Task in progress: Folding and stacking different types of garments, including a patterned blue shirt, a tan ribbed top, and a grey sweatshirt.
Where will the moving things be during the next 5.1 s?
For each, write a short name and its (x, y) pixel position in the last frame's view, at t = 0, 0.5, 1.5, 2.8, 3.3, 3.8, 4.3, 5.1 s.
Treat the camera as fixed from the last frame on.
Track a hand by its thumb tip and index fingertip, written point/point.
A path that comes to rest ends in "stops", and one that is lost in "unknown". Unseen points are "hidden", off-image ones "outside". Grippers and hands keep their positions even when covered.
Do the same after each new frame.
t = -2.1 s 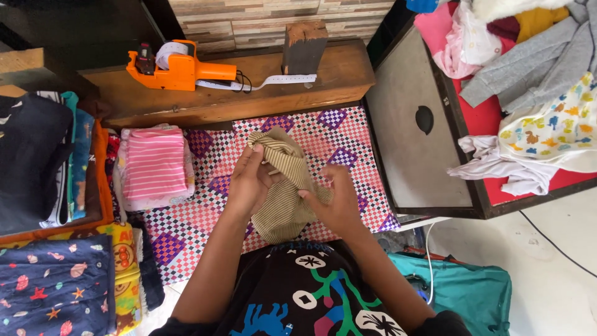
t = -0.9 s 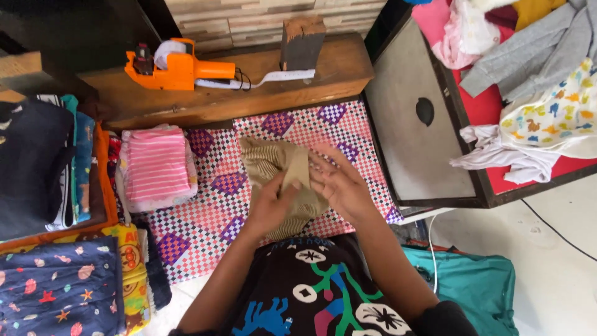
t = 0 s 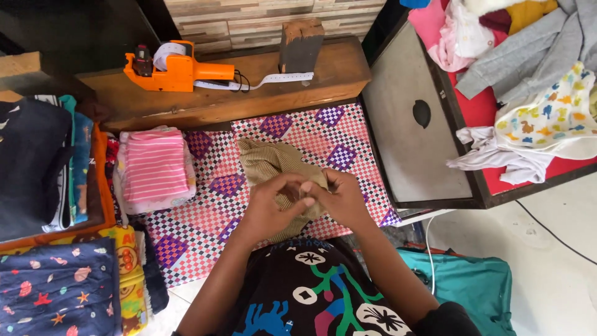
tan ribbed striped top: (283, 177) (287, 190) (297, 186) (295, 193) (300, 183) (292, 190) (291, 194) (295, 188)
left hand: (312, 201)/(308, 182) (276, 180)/(286, 180) (290, 164)/(283, 148) (286, 155)/(287, 162) (288, 170)/(293, 171) (278, 160)/(286, 148) (304, 182)/(303, 176) (292, 169)/(287, 177)
right hand: (304, 185)/(311, 192) (318, 194)/(315, 181) (309, 176)/(301, 168) (305, 177)/(305, 181) (323, 155)/(319, 148) (305, 180)/(305, 166) (310, 181)/(308, 162) (319, 172)/(322, 183)

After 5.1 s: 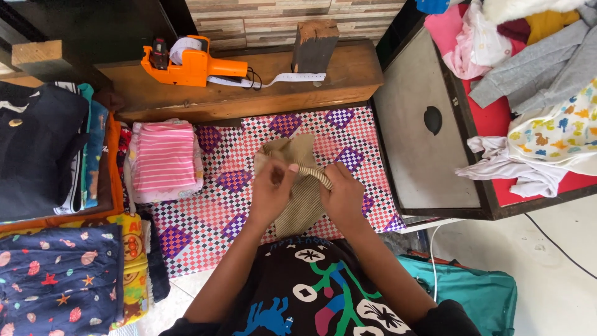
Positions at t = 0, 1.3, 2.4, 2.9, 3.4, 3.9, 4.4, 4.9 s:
tan ribbed striped top: (298, 187) (292, 177) (291, 163) (290, 164) (288, 168) (288, 161) (289, 160) (290, 167)
left hand: (296, 168)/(291, 175) (300, 173)/(283, 147) (299, 177)/(298, 161) (287, 195)/(288, 163) (300, 195)/(304, 189) (296, 168)/(299, 167) (303, 185)/(307, 172) (286, 176)/(292, 179)
right hand: (324, 173)/(326, 184) (304, 184)/(299, 183) (301, 189)/(299, 188) (296, 190)/(296, 188) (316, 168)/(313, 165) (300, 185)/(298, 182) (314, 169)/(312, 171) (322, 169)/(316, 165)

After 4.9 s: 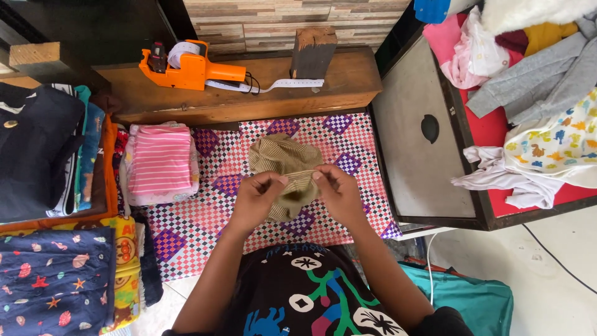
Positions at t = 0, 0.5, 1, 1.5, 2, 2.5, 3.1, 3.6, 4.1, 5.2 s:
tan ribbed striped top: (286, 174) (289, 179) (293, 181) (291, 182) (289, 183) (288, 183) (288, 185) (290, 186) (289, 178) (293, 186)
left hand: (282, 182)/(288, 186) (299, 191)/(299, 172) (301, 203)/(292, 160) (292, 202)/(292, 181) (261, 187)/(259, 169) (268, 195)/(269, 195) (267, 168)/(276, 169) (287, 181)/(296, 177) (303, 209)/(309, 191) (264, 173)/(268, 167)
right hand: (318, 177)/(312, 172) (311, 180)/(302, 179) (303, 203)/(300, 199) (301, 210)/(303, 208) (314, 205)/(314, 207) (335, 189)/(332, 179) (309, 215)/(310, 220) (304, 223)/(297, 199) (309, 210)/(303, 203) (313, 216)/(315, 211)

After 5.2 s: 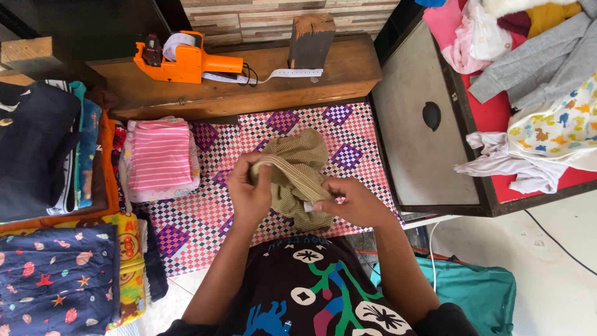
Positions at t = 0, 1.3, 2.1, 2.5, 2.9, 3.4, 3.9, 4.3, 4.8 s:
left hand: (267, 165)/(271, 159) (303, 191)/(313, 180) (286, 181)/(284, 183) (257, 182)/(270, 205) (281, 187)/(278, 170) (288, 186)/(294, 165) (291, 180)/(291, 171) (289, 160)/(296, 158) (294, 166)/(294, 156)
right hand: (317, 207)/(319, 202) (315, 195)/(314, 200) (314, 212)/(311, 204) (303, 193)/(292, 178) (305, 175)/(310, 170) (311, 185)/(318, 171) (331, 187)/(325, 174) (306, 190)/(307, 186) (313, 181)/(320, 171)

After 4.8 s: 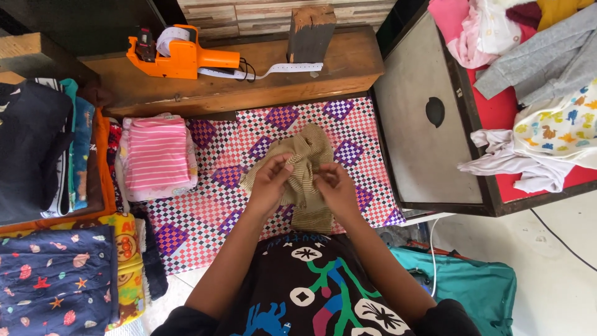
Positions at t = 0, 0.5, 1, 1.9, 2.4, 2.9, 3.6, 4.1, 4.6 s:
left hand: (293, 166)/(293, 154) (300, 169)/(285, 150) (290, 171)/(299, 176) (279, 160)/(271, 136) (295, 177)/(286, 140) (296, 193)/(299, 159) (295, 175)/(294, 154) (296, 183)/(298, 178) (293, 178)/(294, 175)
right hand: (312, 180)/(319, 170) (304, 196)/(306, 158) (318, 194)/(296, 191) (330, 161)/(322, 164) (333, 159)/(329, 156) (349, 154)/(331, 156) (334, 165)/(327, 187) (330, 168)/(324, 181) (318, 183)/(321, 171)

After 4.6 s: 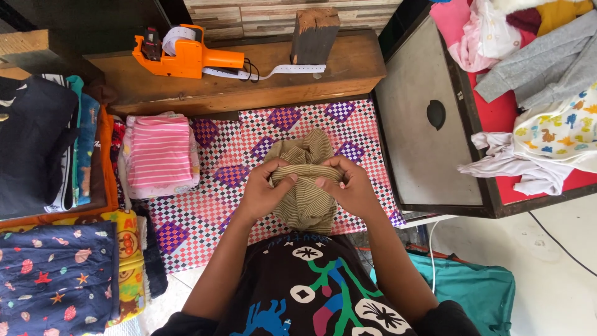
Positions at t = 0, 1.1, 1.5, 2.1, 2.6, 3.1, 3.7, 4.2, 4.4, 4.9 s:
tan ribbed striped top: (305, 179) (296, 172) (294, 165) (304, 175) (301, 176) (301, 176) (301, 169) (294, 168) (293, 169) (299, 169)
left hand: (294, 175)/(295, 173) (267, 155)/(265, 152) (314, 197)/(301, 160) (292, 163)/(293, 147) (262, 173)/(267, 149) (272, 175)/(270, 173) (302, 185)/(277, 151) (278, 172)/(285, 182) (284, 173)/(290, 181) (257, 182)/(248, 172)
right hand: (319, 181)/(322, 169) (300, 201)/(326, 156) (324, 171)/(320, 171) (298, 202)/(320, 153) (342, 168)/(340, 163) (315, 192)/(320, 182) (320, 166)/(325, 155) (287, 197)/(320, 161) (302, 189)/(309, 164) (337, 169)/(345, 151)

